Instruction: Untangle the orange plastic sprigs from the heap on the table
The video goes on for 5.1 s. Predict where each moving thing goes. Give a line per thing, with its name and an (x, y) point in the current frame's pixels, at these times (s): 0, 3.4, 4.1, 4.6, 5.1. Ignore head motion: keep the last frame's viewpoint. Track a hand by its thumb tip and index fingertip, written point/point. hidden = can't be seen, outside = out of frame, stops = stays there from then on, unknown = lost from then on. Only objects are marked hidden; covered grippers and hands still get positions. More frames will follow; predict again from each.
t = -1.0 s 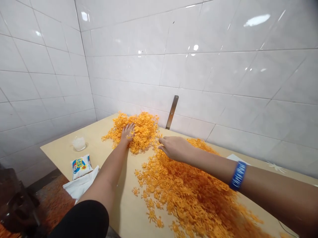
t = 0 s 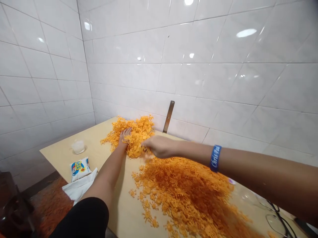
bunch of orange plastic sprigs: (144, 145) hidden (274, 36) (240, 34) outside
tangled clump of orange plastic sprigs: hidden hidden (233, 153) (210, 146) (135, 108)

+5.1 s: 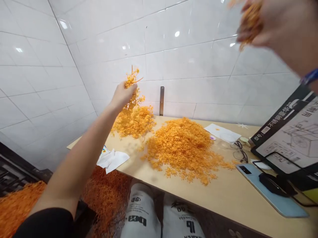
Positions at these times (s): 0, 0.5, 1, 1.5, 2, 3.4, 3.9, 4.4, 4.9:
bunch of orange plastic sprigs: (250, 21) (191, 110) (195, 103) (208, 110) (194, 117) (185, 103) (183, 110) (192, 106) (193, 106)
tangled clump of orange plastic sprigs: (131, 99) (136, 130) hidden hidden hidden hidden hidden hidden hidden
left hand: (136, 87)/(135, 90) (148, 113)/(145, 110) (182, 89)/(194, 91) (202, 100)/(228, 101) (180, 92)/(184, 101) (193, 99)/(204, 97) (183, 101)/(184, 100) (185, 106)/(187, 105) (198, 126)/(196, 93)
right hand: (235, 23)/(242, 26) (186, 103)/(185, 107) (195, 94)/(192, 105) (195, 113)/(190, 121) (182, 113)/(190, 124) (184, 106)/(183, 112) (183, 109)/(182, 119) (190, 101)/(186, 103) (195, 99)/(195, 102)

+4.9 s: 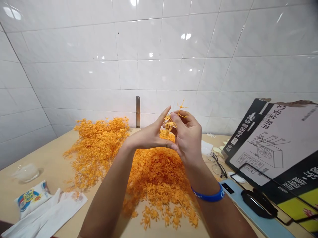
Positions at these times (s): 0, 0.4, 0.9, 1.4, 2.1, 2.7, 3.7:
bunch of orange plastic sprigs: (171, 122) (171, 114) (175, 113) (169, 115) (174, 117) (165, 119) (167, 116)
left hand: (179, 150)/(172, 105) (169, 111)/(176, 106) (158, 108)/(159, 94) (178, 118)/(168, 98) (167, 106)/(179, 105) (160, 101)/(165, 115) (158, 104)/(173, 109)
right hand: (172, 113)/(173, 116) (169, 116)/(170, 115) (180, 110)/(182, 110) (170, 115)/(168, 113) (165, 117)/(162, 121) (161, 124)/(163, 143) (166, 115)/(166, 130)

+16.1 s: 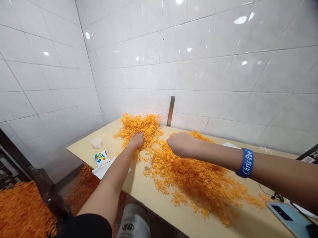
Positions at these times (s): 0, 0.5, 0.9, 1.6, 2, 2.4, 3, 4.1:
bunch of orange plastic sprigs: hidden (206, 137) (211, 131) (257, 113) (258, 136) (261, 130) (236, 120) (220, 116)
left hand: (145, 140)/(144, 135) (143, 141)/(142, 136) (144, 136)/(143, 131) (243, 94)/(257, 81) unknown
right hand: (178, 147)/(176, 151) (219, 137)/(221, 145) (206, 122)/(195, 126) (272, 112)/(266, 114) (268, 133)/(272, 139) (275, 122)/(270, 130) (256, 119)/(243, 127) (226, 122)/(231, 143)

